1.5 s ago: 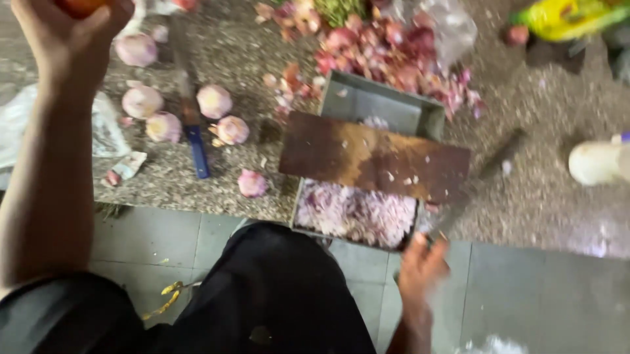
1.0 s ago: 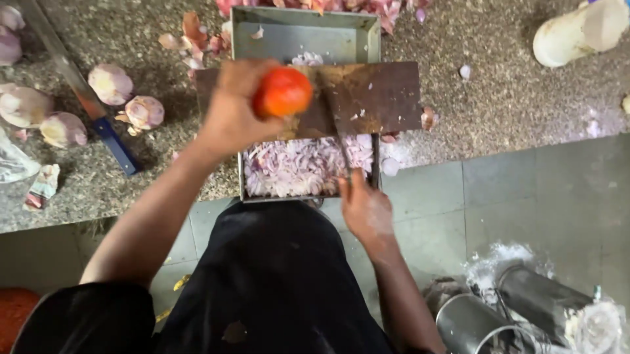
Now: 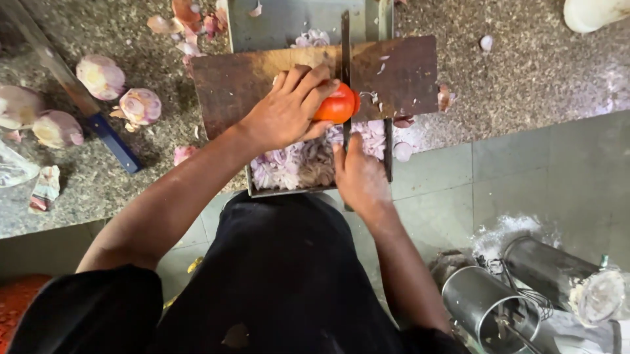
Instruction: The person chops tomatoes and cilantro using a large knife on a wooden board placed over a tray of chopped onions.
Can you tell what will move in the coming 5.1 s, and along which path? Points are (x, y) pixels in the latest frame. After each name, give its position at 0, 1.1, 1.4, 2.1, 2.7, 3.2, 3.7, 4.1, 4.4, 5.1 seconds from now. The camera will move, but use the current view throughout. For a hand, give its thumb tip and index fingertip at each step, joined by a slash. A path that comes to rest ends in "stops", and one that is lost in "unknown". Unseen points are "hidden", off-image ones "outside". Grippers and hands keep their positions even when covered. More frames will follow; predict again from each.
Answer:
large green-handled knife: (346, 110) (348, 106) (349, 163) (336, 123) (331, 119) (341, 165) (333, 124) (435, 148) (405, 142) (386, 120)
red tomato: (336, 103) (336, 106) (332, 104) (336, 108) (336, 106) (323, 106) (290, 98) (276, 91) stops
cut tomato wedge: hidden hidden hidden hidden hidden (365, 83) (365, 83) (365, 90) (355, 105) (362, 118)
left hand: (328, 129)/(332, 81) (329, 132)/(332, 92) (329, 130)/(328, 92) (326, 130)/(331, 94) (326, 126)/(330, 95) (325, 126)/(321, 97) (310, 122)/(294, 86) (357, 117)/(373, 68) (358, 110)/(364, 88) (341, 132)/(356, 116)
right hand: (339, 151)/(356, 144) (339, 147)/(355, 138) (337, 194)/(351, 188) (330, 166)/(345, 162) (322, 156)/(339, 153) (327, 199)/(345, 190) (324, 159)/(339, 153) (404, 191)/(409, 187) (387, 174)/(394, 178) (368, 151)/(381, 152)

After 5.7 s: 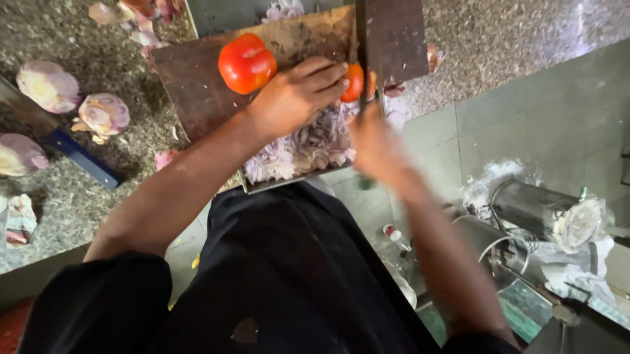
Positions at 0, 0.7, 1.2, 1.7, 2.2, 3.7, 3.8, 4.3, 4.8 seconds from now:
large green-handled knife: (362, 84) (358, 87) (355, 95) (371, 99) (347, 97) (349, 99) (361, 97) (345, 103) (337, 115)
left hand: (324, 97)/(343, 82) (326, 100)/(341, 86) (334, 98)/(347, 91) (329, 100)/(344, 91) (327, 101)/(341, 93) (325, 97)/(331, 92) stops
right hand: (350, 116)/(369, 110) (344, 125)/(363, 113) (341, 122)/(365, 112) (352, 122)/(364, 124) (334, 120)/(356, 114) (335, 122)/(355, 119) (343, 122)/(357, 124) (330, 129)/(347, 129) (321, 158)/(342, 154)

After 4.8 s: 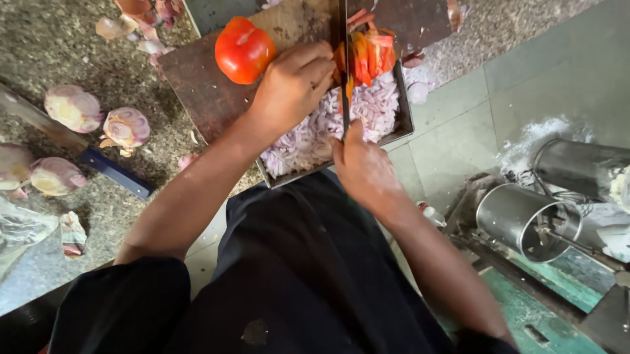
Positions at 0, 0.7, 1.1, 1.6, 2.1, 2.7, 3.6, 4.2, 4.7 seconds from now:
large green-handled knife: (345, 88) (424, 87) (373, 85) (333, 99) (376, 61) (355, 48) (341, 51) (346, 60) (353, 66)
red tomato: (244, 50) (244, 50) (246, 54) (226, 42) (283, 57) (330, 69) (328, 56) (335, 59) (325, 60)
cut tomato wedge: (368, 55) (347, 92) (323, 112) stops
left hand: (330, 74)/(333, 64) (332, 155)/(327, 110) (265, 89)/(246, 59) (232, 72)/(211, 17) (281, 76)/(300, 40) (323, 97)/(329, 54) (321, 86)/(322, 49) (322, 87)/(326, 52) (325, 91)/(327, 55)
right hand: (333, 138)/(355, 130) (403, 138)/(409, 139) (369, 114)/(383, 101) (347, 140)/(359, 124) (375, 110)/(384, 91) (359, 90)/(375, 70) (337, 95)/(357, 76) (336, 104)/(361, 80) (344, 100)/(360, 85)

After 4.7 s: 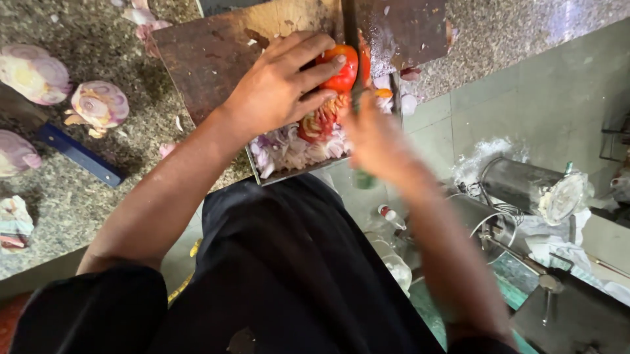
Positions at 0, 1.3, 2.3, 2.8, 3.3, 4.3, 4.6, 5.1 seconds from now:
large green-handled knife: (355, 77) (338, 73) (336, 74) (335, 74) (339, 86) (398, 95) (365, 61) (352, 62)
red tomato: (338, 69) (343, 71) (347, 72) (351, 74) (348, 73) (344, 75) (337, 67) (334, 56)
left hand: (328, 97)/(336, 63) (327, 96)/(333, 71) (326, 91)/(331, 66) (323, 86)/(330, 73) (318, 80)/(323, 76) (336, 95)/(352, 71) (330, 99)/(349, 54) (330, 89)/(346, 47)
right hand: (344, 108)/(359, 96) (319, 113)/(344, 100) (316, 116)/(339, 109) (312, 115)/(341, 102) (319, 123)/(338, 122) (376, 130)/(382, 131) (352, 100)/(366, 96) (340, 101)/(359, 95)

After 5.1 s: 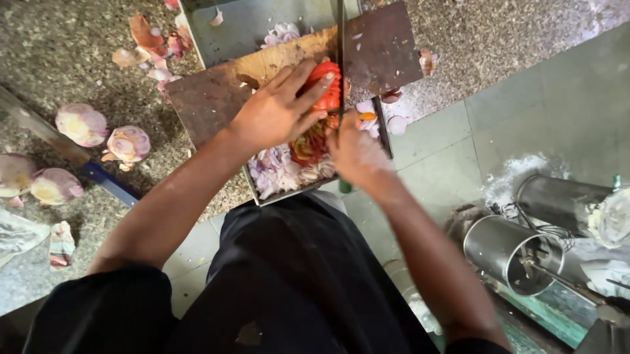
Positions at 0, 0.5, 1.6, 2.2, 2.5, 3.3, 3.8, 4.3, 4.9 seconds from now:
large green-handled knife: (342, 90) (355, 93) (332, 97) (328, 94) (337, 101) (326, 118) (353, 120) (348, 107) (333, 82)
red tomato: (323, 88) (325, 80) (324, 86) (323, 84) (319, 84) (321, 83) (320, 82) (324, 85) (336, 83)
left hand: (320, 116)/(326, 79) (321, 105)/(320, 77) (316, 98)/(316, 73) (315, 94)/(315, 72) (313, 87)/(315, 71) (317, 89)/(316, 75) (301, 102)/(300, 67) (314, 106)/(307, 85) (318, 86)/(316, 78)
right hand: (335, 126)/(354, 119) (340, 126)/(356, 125) (317, 137)/(341, 122) (312, 132)/(334, 121) (320, 145)/(341, 131) (317, 161)/(335, 156) (343, 164)/(356, 152) (341, 151)/(354, 138) (325, 126)/(343, 112)

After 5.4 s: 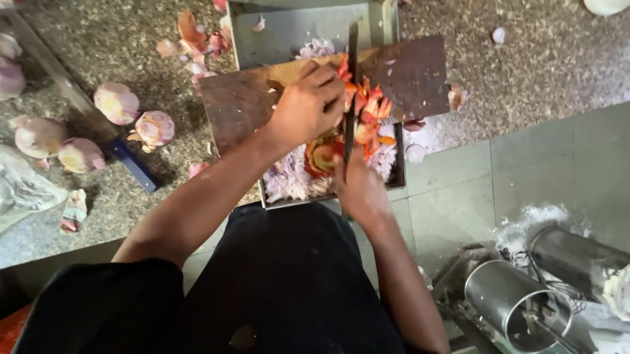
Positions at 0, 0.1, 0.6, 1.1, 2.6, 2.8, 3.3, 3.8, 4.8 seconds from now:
large green-handled knife: (350, 118) (349, 112) (352, 100) (345, 115) (345, 92) (349, 93) (348, 91) (341, 88) (385, 163)
red tomato: (358, 100) (361, 96) (357, 94) (359, 100) (357, 89) (359, 83) (359, 83) (358, 82) (350, 100)
left hand: (342, 95)/(341, 89) (341, 94)/(341, 89) (336, 89)/(333, 88) (335, 94)/(332, 91) (329, 83)/(326, 81) (329, 82)/(327, 79) (329, 80)/(326, 77) (329, 81)/(323, 79) (335, 114)/(343, 74)
right hand: (337, 162)/(354, 158) (336, 157)/(355, 152) (340, 142)/(362, 128) (334, 160)/(350, 159) (338, 138)/(357, 128) (340, 133)/(359, 123) (339, 130)/(360, 113) (332, 128)/(354, 111) (373, 206)/(384, 206)

